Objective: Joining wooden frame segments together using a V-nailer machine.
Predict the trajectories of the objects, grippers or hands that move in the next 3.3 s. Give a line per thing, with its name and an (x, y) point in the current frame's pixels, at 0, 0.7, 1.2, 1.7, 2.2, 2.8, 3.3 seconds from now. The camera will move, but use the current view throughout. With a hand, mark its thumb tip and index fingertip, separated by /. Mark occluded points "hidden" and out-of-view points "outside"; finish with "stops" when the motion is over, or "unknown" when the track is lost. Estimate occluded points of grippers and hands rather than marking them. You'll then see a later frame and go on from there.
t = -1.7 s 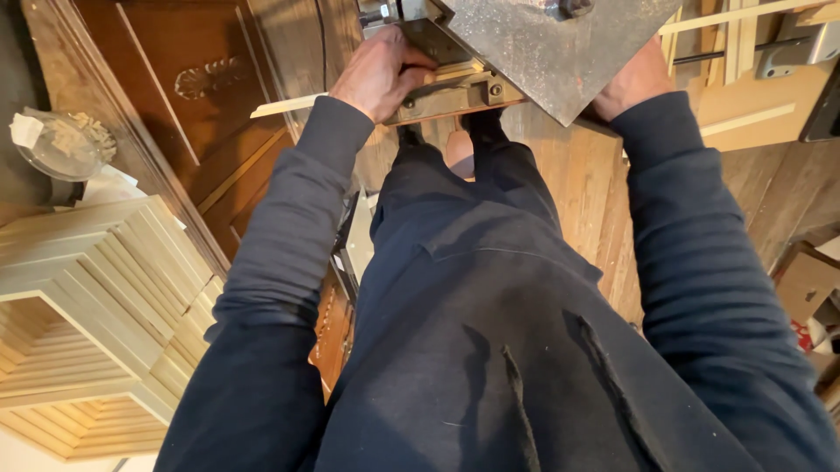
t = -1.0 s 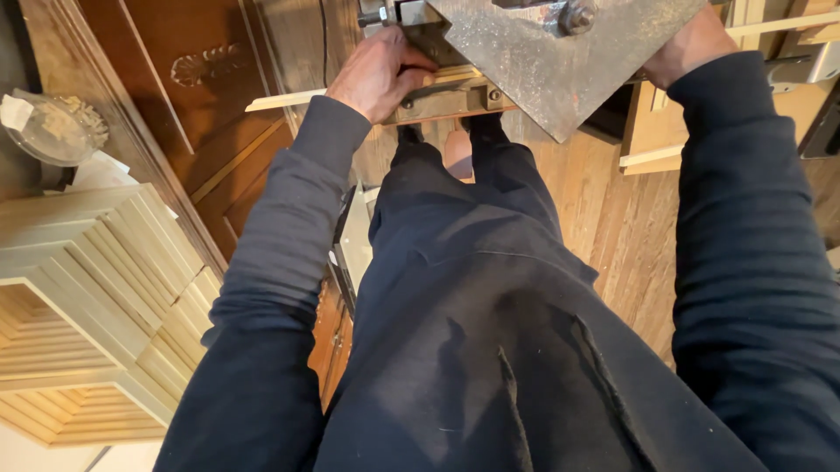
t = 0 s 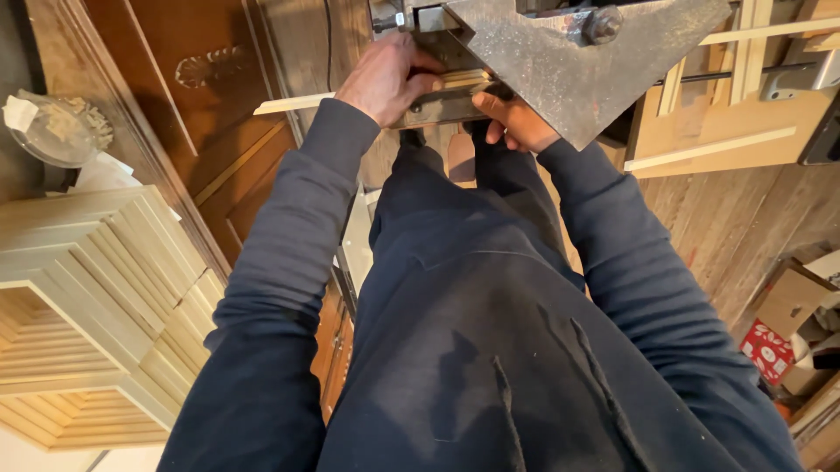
right hand: (476, 95)/(483, 108) (488, 92)/(487, 92) (492, 93)/(482, 72) (511, 125)/(523, 145) (615, 102)/(624, 90) (585, 36)/(613, 19) (586, 41)/(617, 27)

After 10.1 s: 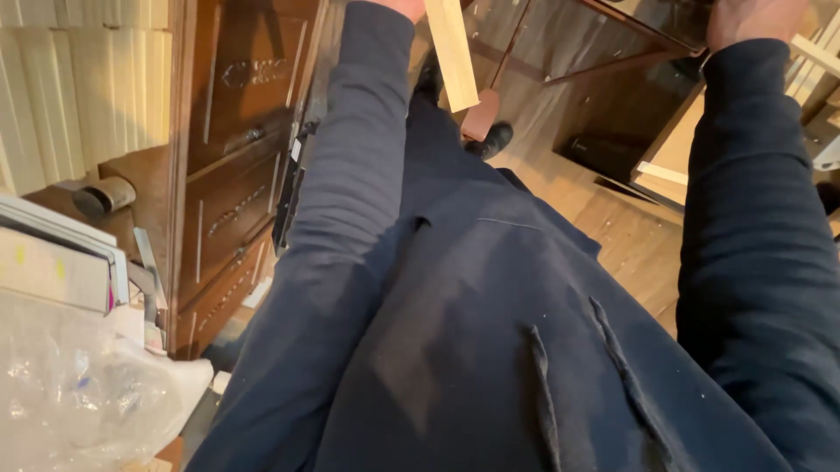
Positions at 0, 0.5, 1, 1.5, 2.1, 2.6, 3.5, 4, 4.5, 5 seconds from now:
short pale wooden frame strip: (451, 50) (437, 41) outside outside outside outside outside outside outside outside

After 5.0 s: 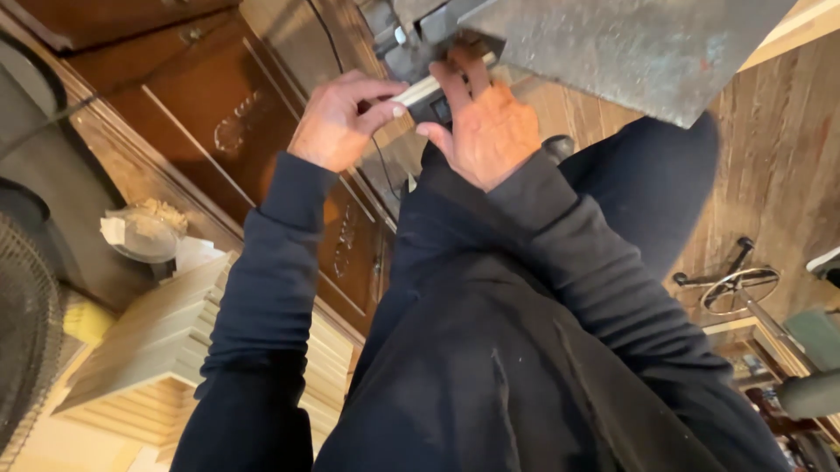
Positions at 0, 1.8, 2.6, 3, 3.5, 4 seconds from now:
short pale wooden frame strip: (394, 104) hidden (375, 138) (377, 132) (373, 129) (366, 153)
left hand: (396, 110)/(400, 89) (306, 143)/(303, 142) (346, 144)/(351, 114) (353, 149)/(370, 127) (354, 141)/(368, 122) (347, 181)/(350, 152)
right hand: (426, 134)/(441, 67) (431, 133)/(457, 67) (410, 159)/(433, 94) (401, 163)/(421, 96) (400, 159)/(422, 86) (386, 179)/(391, 123)

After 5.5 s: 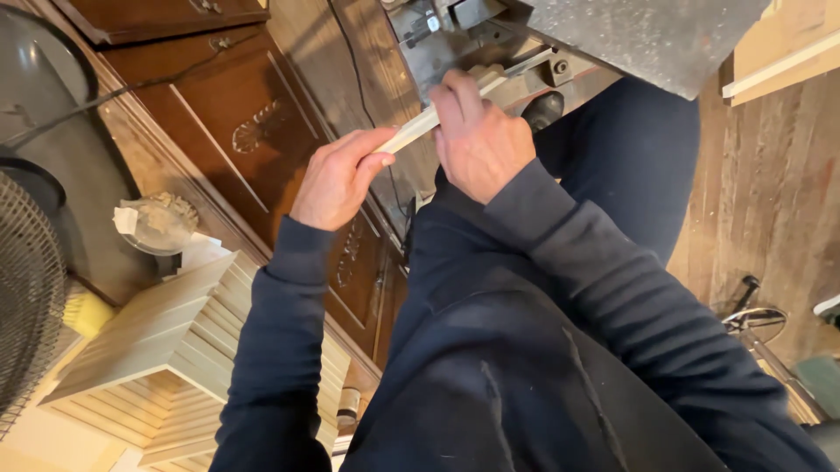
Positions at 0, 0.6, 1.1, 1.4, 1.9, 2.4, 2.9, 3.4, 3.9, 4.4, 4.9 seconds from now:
short pale wooden frame strip: (409, 132) (429, 187) (822, 76) outside outside outside outside outside outside outside outside
short pale wooden frame strip: (412, 126) (424, 180) (754, 67) (785, 36) (787, 23) (836, 9) outside stops
left hand: (385, 156)/(390, 130) (398, 211)/(413, 192) (815, 105)/(838, 58) (836, 39)/(824, 41) outside/(831, 33) outside outside (747, 119)/(758, 102) (755, 99)/(733, 106) outside outside
right hand: (442, 129)/(437, 95) (564, 148)/(569, 143) (799, 74)/(768, 77) outside outside outside/(838, 138) outside (820, 58)/(813, 34) outside outside outside

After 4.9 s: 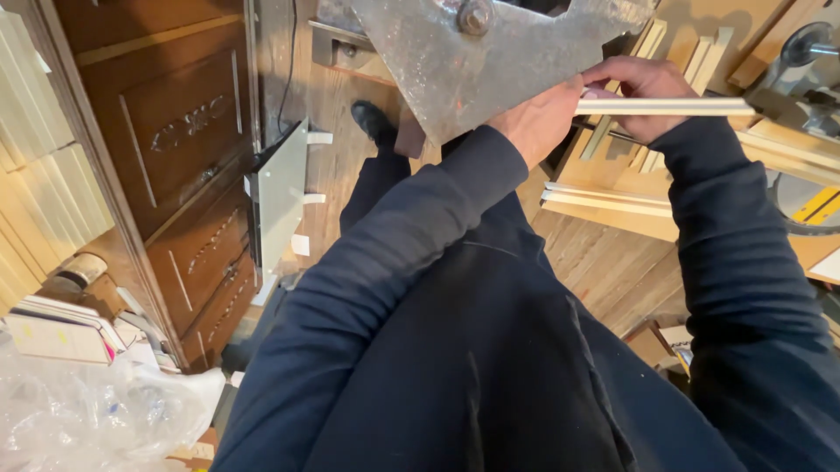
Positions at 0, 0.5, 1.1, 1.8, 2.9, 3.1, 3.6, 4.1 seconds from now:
short pale wooden frame strip: (637, 106) (629, 97) (625, 96) (621, 83) (647, 74) (644, 72) (634, 80) (635, 71)
long pale wooden molding strip: (768, 144) (770, 144) (763, 145) (789, 142) (795, 127) (791, 125) (795, 146) (791, 150)
left hand: (565, 98)/(568, 88) (564, 103)/(550, 84) (568, 114)/(556, 91) (560, 108)/(544, 97) (565, 109)/(549, 85) (562, 109)/(550, 90) (560, 113)/(560, 96) (551, 86)/(562, 75)
right hand: (592, 94)/(584, 77) (589, 100)/(574, 78) (596, 96)/(587, 80) (592, 90)/(586, 101) (596, 88)/(580, 101) (592, 90)/(582, 102) (583, 83)/(572, 86) (584, 92)/(570, 81)

